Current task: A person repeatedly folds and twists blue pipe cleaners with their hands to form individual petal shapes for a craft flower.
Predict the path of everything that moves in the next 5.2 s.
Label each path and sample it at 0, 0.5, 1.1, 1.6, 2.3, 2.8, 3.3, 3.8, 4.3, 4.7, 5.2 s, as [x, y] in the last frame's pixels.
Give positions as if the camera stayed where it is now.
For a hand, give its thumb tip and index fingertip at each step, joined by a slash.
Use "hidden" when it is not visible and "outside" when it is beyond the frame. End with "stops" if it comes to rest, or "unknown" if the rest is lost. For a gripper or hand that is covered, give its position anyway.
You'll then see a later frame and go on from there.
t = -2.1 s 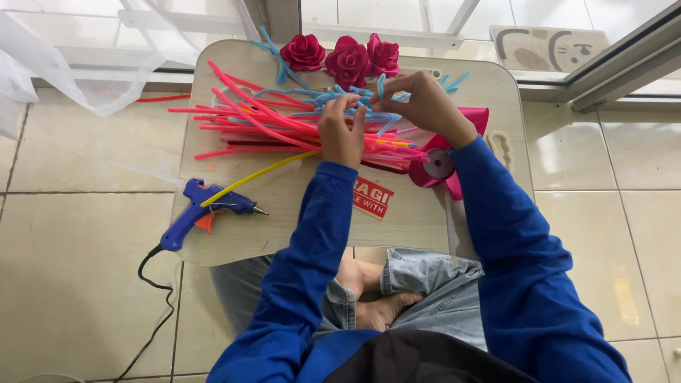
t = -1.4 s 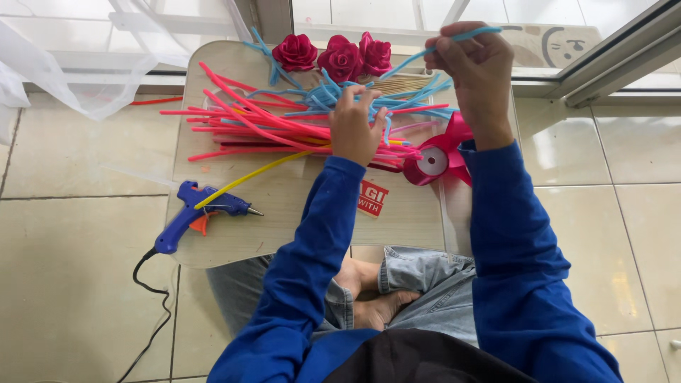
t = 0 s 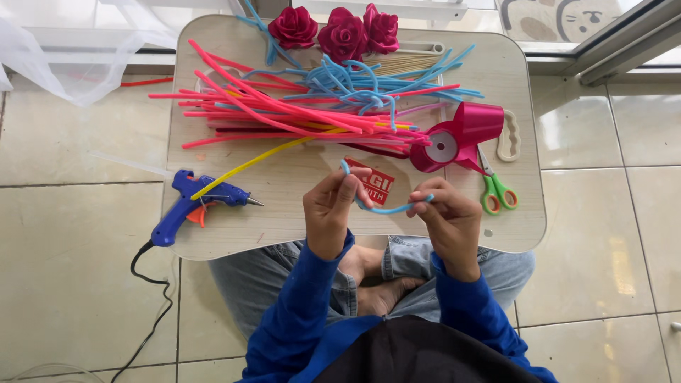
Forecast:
light blue pipe cleaner: [381, 211] [383, 206] [388, 209] [381, 194] [387, 205] [388, 203] [380, 193] [359, 194] [352, 195] [354, 196] [348, 204]
left hand: [351, 177]/[365, 171] [383, 197]/[387, 191] [386, 205]/[393, 206] [371, 208]/[370, 193] [363, 214]/[371, 216] [364, 213]/[367, 221] [358, 203]/[350, 194] [334, 189]/[336, 186] [336, 185]/[341, 173] [347, 185]/[348, 175] [334, 188]/[349, 183]
right hand: [415, 202]/[413, 192] [389, 203]/[395, 185] [388, 203]/[393, 187] [405, 193]/[412, 190] [407, 193]/[423, 192] [412, 191]/[427, 185] [409, 190]/[421, 179] [383, 205]/[395, 192] [377, 205]/[383, 191] [369, 215]/[375, 196] [356, 223]/[354, 211]

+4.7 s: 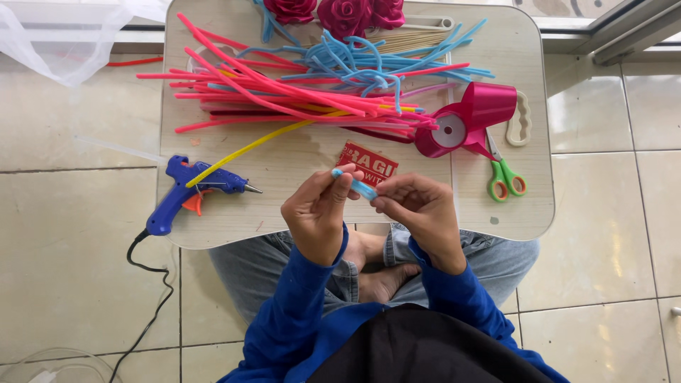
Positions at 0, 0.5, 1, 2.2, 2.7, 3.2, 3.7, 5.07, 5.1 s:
light blue pipe cleaner: [356, 185] [350, 193] [343, 201] [346, 185] [344, 190] [343, 181] [331, 174] [302, 147] [305, 147]
light blue pipe cleaner: hidden hidden hidden hidden hidden hidden [341, 66] [417, 31] [419, 35]
left hand: [349, 173]/[350, 163] [335, 176]/[351, 170] [319, 180]/[328, 170] [335, 171]/[336, 169] [324, 177]/[328, 172] [346, 180]/[352, 164] [331, 176]/[340, 159] [319, 150]/[331, 149] [323, 147]/[333, 146]
right hand: [373, 204]/[378, 184] [358, 212]/[356, 200] [354, 220]/[354, 206] [354, 205]/[361, 189] [360, 195]/[359, 195] [351, 203]/[354, 192] [337, 68]/[353, 70] [425, 24]/[429, 20] [426, 29]/[430, 25]

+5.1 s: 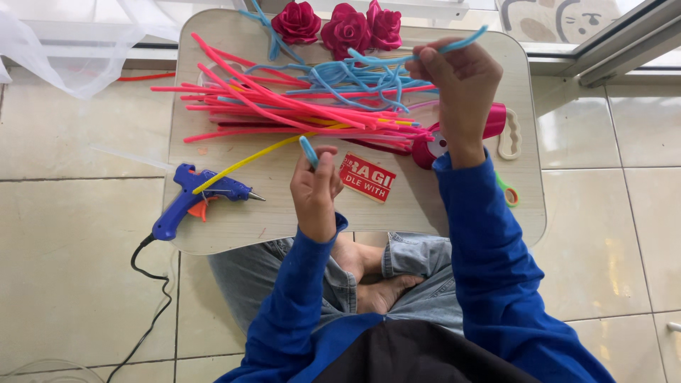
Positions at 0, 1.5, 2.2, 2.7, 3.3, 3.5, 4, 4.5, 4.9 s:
light blue pipe cleaner: [311, 155] [369, 196] [360, 201] [357, 189] [353, 184] [352, 183] [347, 182] [344, 177] [320, 179]
light blue pipe cleaner: [417, 55] [396, 189] [392, 185] [395, 187] [387, 190] [386, 190] [380, 189] [376, 190] [360, 191]
left hand: [327, 156]/[337, 155] [382, 190]/[386, 205] [387, 211]/[380, 179] [379, 202]/[376, 196] [367, 199]/[368, 189] [366, 197]/[365, 191] [364, 196]/[362, 193] [360, 193]/[359, 190] [342, 179]/[336, 167]
right hand: [423, 50]/[427, 47] [398, 180]/[402, 152] [415, 170]/[419, 165] [416, 181]/[421, 176] [402, 187]/[412, 182] [406, 185]/[409, 183] [398, 192]/[396, 183] [393, 189]/[394, 188] [381, 202]/[376, 193]

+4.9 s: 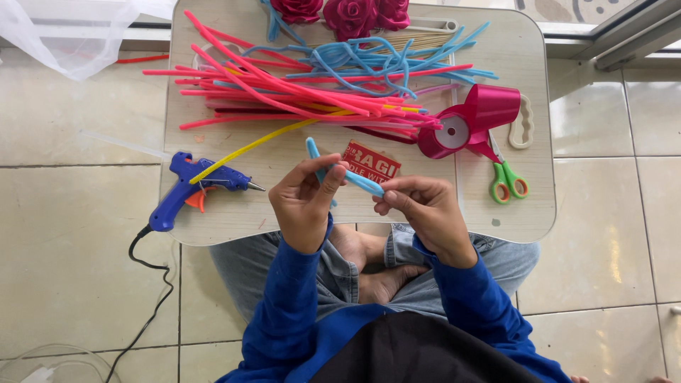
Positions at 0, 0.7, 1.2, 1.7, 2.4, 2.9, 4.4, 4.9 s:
light blue pipe cleaner: [320, 170] [353, 172] [360, 183] [358, 195] [365, 200] [366, 208] [331, 182] [326, 179]
light blue pipe cleaner: [363, 182] [380, 189] [398, 173] [391, 178] [380, 190] [371, 198] [370, 179] [370, 176]
left hand: [343, 170]/[337, 157] [363, 177]/[372, 155] [353, 183]/[361, 181] [379, 188]/[380, 184] [375, 195]/[375, 196] [362, 199]/[375, 190] [351, 176]/[348, 178] [348, 178]/[346, 179]
right hand: [385, 194]/[379, 185] [380, 198]/[378, 185] [399, 171]/[408, 145] [390, 175]/[400, 166] [383, 195]/[377, 191] [377, 199]/[377, 199] [388, 177]/[387, 170] [388, 172]/[388, 166]

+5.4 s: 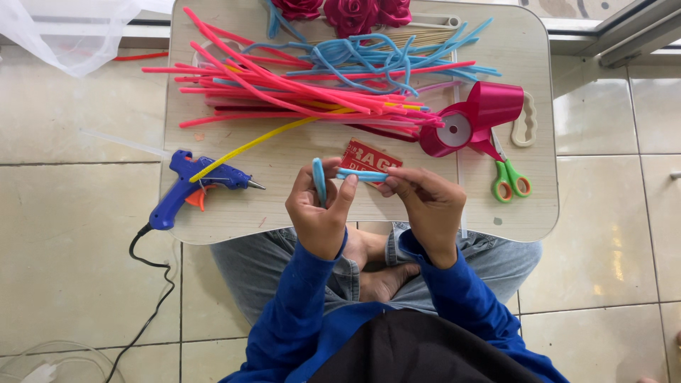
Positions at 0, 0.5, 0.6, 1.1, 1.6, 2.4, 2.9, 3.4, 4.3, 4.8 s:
light blue pipe cleaner: [319, 181] [325, 178] [326, 178] [309, 187] [336, 184] [324, 175] [321, 173] [330, 174] [333, 164] [333, 164]
light blue pipe cleaner: [363, 176] [359, 175] [358, 178] [345, 186] [359, 177] [354, 172] [337, 173] [336, 173] [350, 165] [350, 165]
light blue pipe cleaner: hidden hidden hidden hidden hidden hidden hidden hidden [392, 157] [360, 156]
left hand: [355, 177]/[340, 164] [355, 174]/[351, 161] [357, 175]/[352, 162] [334, 172]/[333, 173] [370, 184]/[366, 172] [349, 166]/[350, 158] [336, 164]/[341, 165] [348, 172]/[338, 159] [382, 180]/[382, 162] [353, 161]/[356, 158]
right hand: [386, 176]/[389, 169] [379, 185]/[378, 173] [378, 188]/[375, 176] [362, 203]/[357, 195] [376, 193]/[371, 187] [382, 186]/[381, 173] [432, 54]/[431, 54] [350, 77]/[348, 76] [389, 155]/[395, 130] [386, 162]/[391, 159]

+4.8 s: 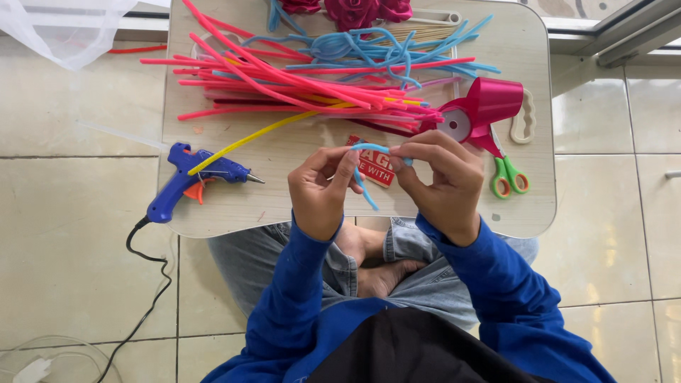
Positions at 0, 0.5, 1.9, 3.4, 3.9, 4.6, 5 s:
light blue pipe cleaner: [362, 148] [357, 163] [372, 185] [381, 190] [366, 172] [364, 175] [351, 172]
left hand: [355, 153]/[357, 150] [336, 147]/[339, 144] [352, 191]/[353, 193] [360, 193]/[360, 202] [353, 177]/[348, 163] [348, 169]/[338, 162] [348, 168]/[359, 166]
right hand: [388, 153]/[393, 150] [380, 171]/[374, 164] [398, 186]/[396, 185] [407, 186]/[411, 187] [383, 181]/[390, 171] [379, 182]/[380, 175] [368, 184]/[365, 178]

